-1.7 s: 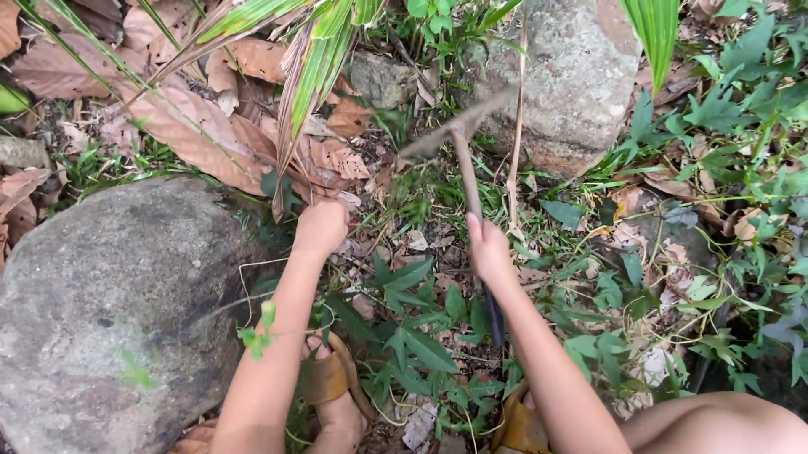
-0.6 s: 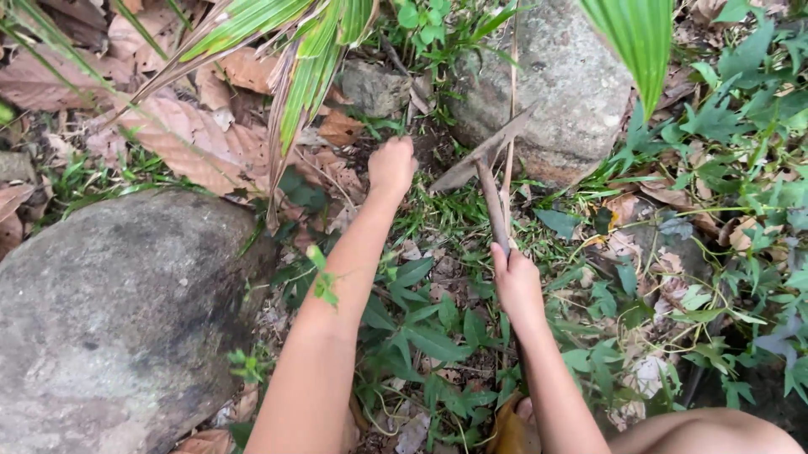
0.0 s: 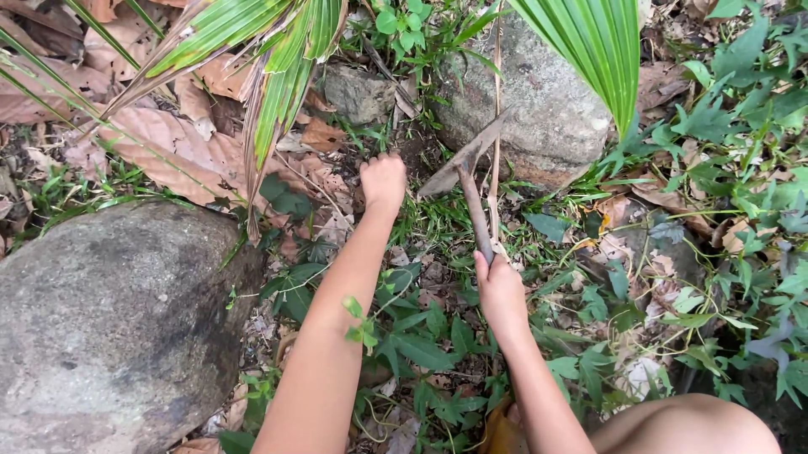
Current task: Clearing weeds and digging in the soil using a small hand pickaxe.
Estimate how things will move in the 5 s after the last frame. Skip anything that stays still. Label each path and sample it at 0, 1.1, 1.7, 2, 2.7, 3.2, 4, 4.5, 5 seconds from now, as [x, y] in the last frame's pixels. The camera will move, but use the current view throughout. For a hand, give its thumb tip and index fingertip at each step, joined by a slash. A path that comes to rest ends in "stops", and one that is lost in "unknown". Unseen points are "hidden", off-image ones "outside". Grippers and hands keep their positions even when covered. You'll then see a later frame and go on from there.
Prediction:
small hand pickaxe: [477, 217] [473, 215] [477, 217] [468, 225] [453, 233] [538, 173] [539, 189] [502, 224] [538, 235]
pale translucent scrap: hidden [431, 174] outside hidden hidden hidden hidden hidden hidden
thin vine with small light green leaves: [353, 318] [293, 233] [294, 240] [341, 250] [393, 187] [324, 140] [401, 193] [419, 201] [435, 221]
orange-brown dry leaf: [323, 134] [323, 134] [323, 134] [323, 134] [323, 134] [323, 134] [323, 134] [322, 154] [329, 154]
left hand: [395, 170]/[389, 165] [417, 174]/[423, 166] [1, 149]/outside [198, 170]/[208, 157] [383, 255]/[387, 223] [364, 199]/[368, 196] [367, 183]/[369, 136] [362, 204]/[357, 198] [354, 208]/[364, 196]
right hand: [478, 255]/[491, 271] [472, 250]/[485, 264] [475, 255]/[487, 269] [472, 260]/[478, 284] [456, 269]/[465, 290] [521, 217]/[509, 245] [530, 230]/[516, 256] [503, 269]/[495, 289] [531, 276]/[519, 295]

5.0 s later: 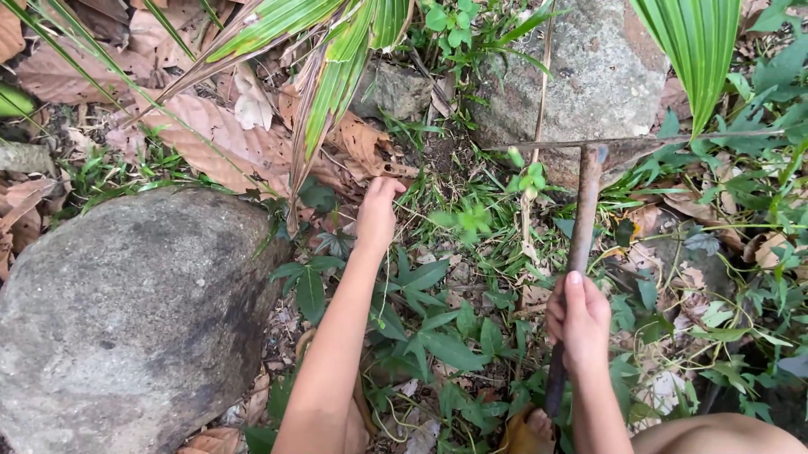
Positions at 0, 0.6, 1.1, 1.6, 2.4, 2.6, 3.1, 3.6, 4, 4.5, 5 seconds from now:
small hand pickaxe: [582, 233] [552, 240] [549, 248] [551, 255] [420, 200] [452, 175] [406, 192] [557, 188] [552, 232] [496, 271] [609, 250]
thin vine with small light green leaves: [470, 217] [448, 243] [418, 189] [357, 43] hidden hidden hidden hidden outside stops
orange-brown dry leaf: [366, 145] [362, 147] [370, 140] [370, 140] [370, 140] [342, 119] [392, 153] [434, 146] stops
thin pale twig: hidden hidden hidden hidden hidden hidden hidden [454, 137] [13, 5] [59, 156] [59, 156]
left hand: [388, 200]/[399, 188] [381, 214]/[397, 192] [388, 190]/[388, 187] [382, 186]/[384, 193] [392, 246]/[395, 241] [403, 242]/[399, 238] [442, 279]/[440, 274] [406, 191]/[403, 192] outside/[14, 61] [285, 145]/[289, 133] [383, 174]/[366, 148]
right hand: [573, 275]/[559, 294] [550, 281]/[536, 300] [548, 289]/[536, 309] [549, 295]/[539, 317] [433, 230]/[442, 245] [458, 207]/[466, 229] [428, 223]/[445, 234] [560, 236]/[554, 258] [553, 278]/[546, 302] [502, 318]/[510, 318] [600, 312]/[596, 340]

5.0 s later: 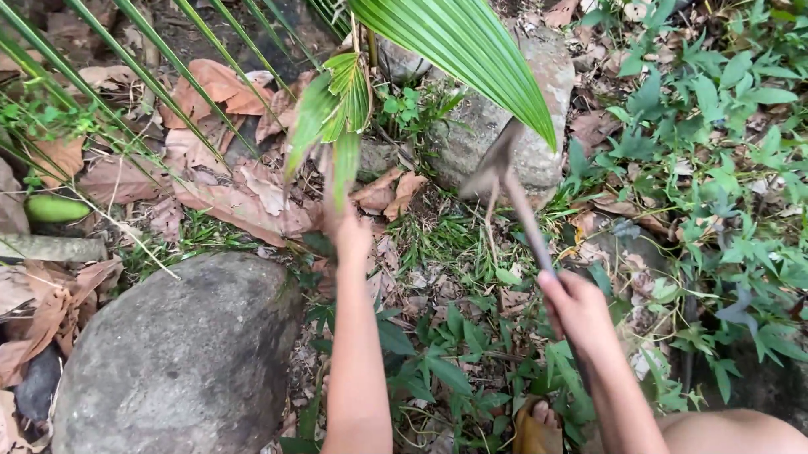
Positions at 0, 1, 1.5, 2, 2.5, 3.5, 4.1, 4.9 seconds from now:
small hand pickaxe: [533, 233] [514, 268] [486, 220] [499, 207] [452, 241] [459, 243] [532, 208] [516, 252]
orange-brown dry leaf: [404, 194] [389, 213] [369, 221] [287, 260] [282, 240] stops
left hand: [368, 216]/[353, 199] [361, 203]/[359, 202] [359, 206]/[334, 195] [351, 225]/[315, 183] [316, 187]/[304, 183] [352, 199]/[342, 191] [377, 202]/[375, 198] [408, 218]/[393, 211]
right hand: [537, 278]/[542, 301] [516, 304]/[517, 325] [472, 257]/[467, 276] [485, 251]/[476, 267] [449, 275]/[451, 295] [454, 272]/[456, 292] [508, 253]/[497, 274] [518, 288]/[524, 306]

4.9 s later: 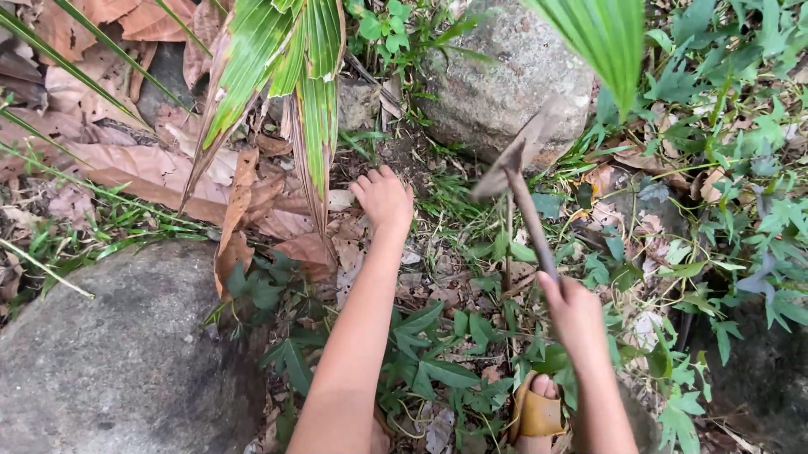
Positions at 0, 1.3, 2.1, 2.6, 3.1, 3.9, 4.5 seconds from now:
small hand pickaxe: [535, 230] [569, 218] [555, 227] [553, 233] [568, 216] [557, 228] [546, 228]
long dry tan stalk: [510, 214] [573, 169] [589, 177] [614, 197] [649, 185] [626, 258] [626, 258]
clump of pulled grass: [429, 208] [455, 249] [432, 236] [459, 233] [498, 223] [131, 160] [114, 213]
left hand: [400, 185]/[381, 176] [415, 231]/[409, 239] [403, 206]/[404, 219] [435, 210]/[439, 231] [523, 222]/[512, 222] outside [467, 220]/[471, 206]
right hand: [538, 275]/[543, 293] [562, 224]/[582, 228] [544, 229]/[564, 233] [541, 234]/[561, 236] [565, 234]/[582, 234] [563, 260]/[562, 272] [541, 251]/[550, 263]

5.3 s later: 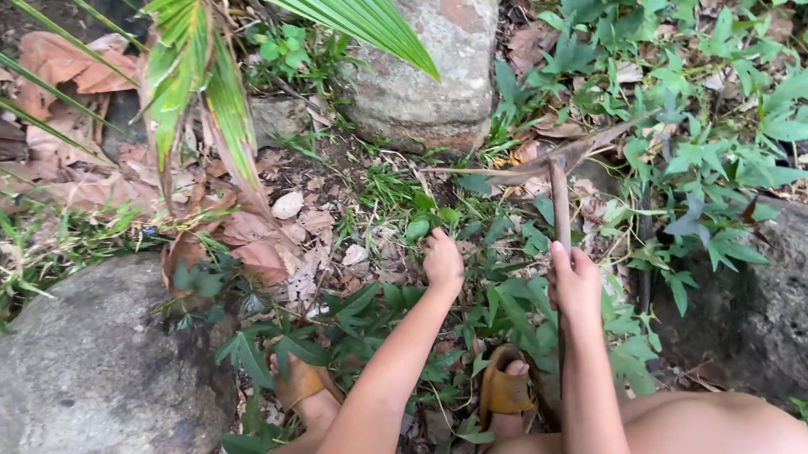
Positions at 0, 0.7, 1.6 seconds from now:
small hand pickaxe: [562, 227] [540, 233] [506, 234]
long dry tan stalk: [473, 172] [464, 132] [409, 252]
left hand: [447, 240]/[440, 236] [480, 250]/[487, 242] [396, 223]/[385, 228]
right hand: [555, 246]/[552, 264] [537, 259]/[532, 275] [501, 247]/[499, 260]

